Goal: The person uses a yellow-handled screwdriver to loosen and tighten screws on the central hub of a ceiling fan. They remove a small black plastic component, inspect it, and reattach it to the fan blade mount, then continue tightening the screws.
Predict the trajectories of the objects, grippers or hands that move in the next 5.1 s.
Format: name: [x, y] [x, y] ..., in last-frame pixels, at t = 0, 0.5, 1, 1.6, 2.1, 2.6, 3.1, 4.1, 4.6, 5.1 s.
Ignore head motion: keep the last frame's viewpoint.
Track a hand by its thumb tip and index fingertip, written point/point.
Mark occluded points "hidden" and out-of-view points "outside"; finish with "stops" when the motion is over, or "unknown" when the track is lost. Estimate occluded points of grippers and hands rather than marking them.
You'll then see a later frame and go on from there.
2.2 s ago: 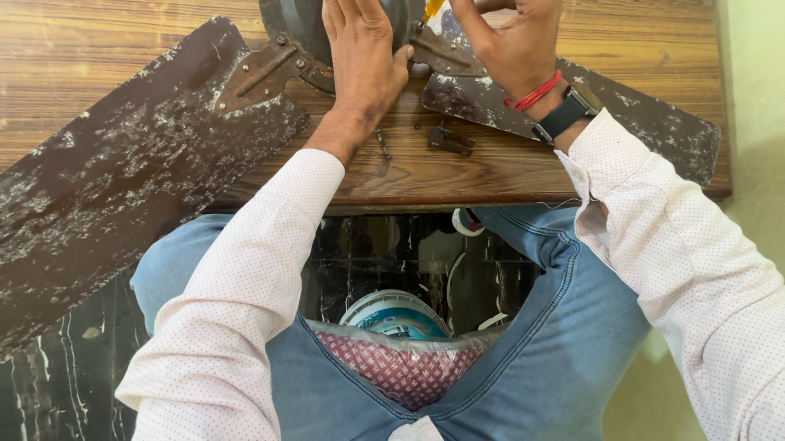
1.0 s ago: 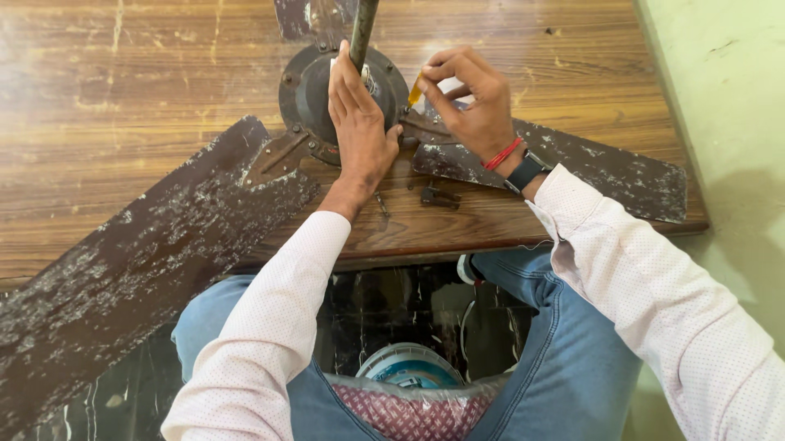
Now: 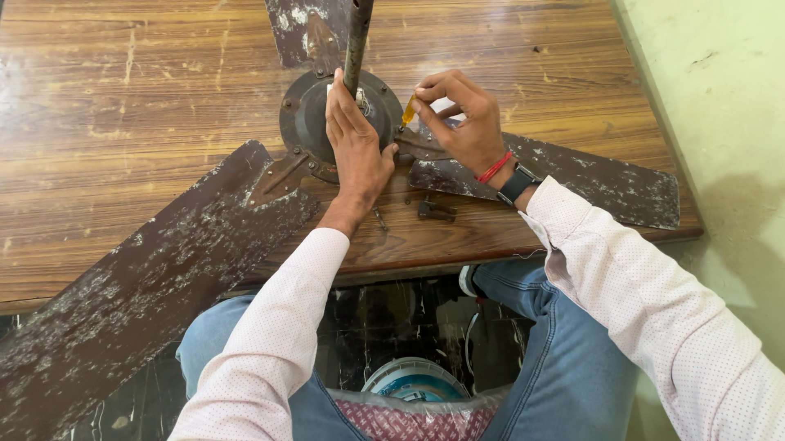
left hand: [393, 141]/[336, 76] [391, 142]/[338, 77] [389, 144]/[337, 77] [388, 141]/[338, 77] [388, 140]/[337, 77] [388, 137]/[331, 77] [377, 139]/[395, 114] [380, 142]/[395, 139] stops

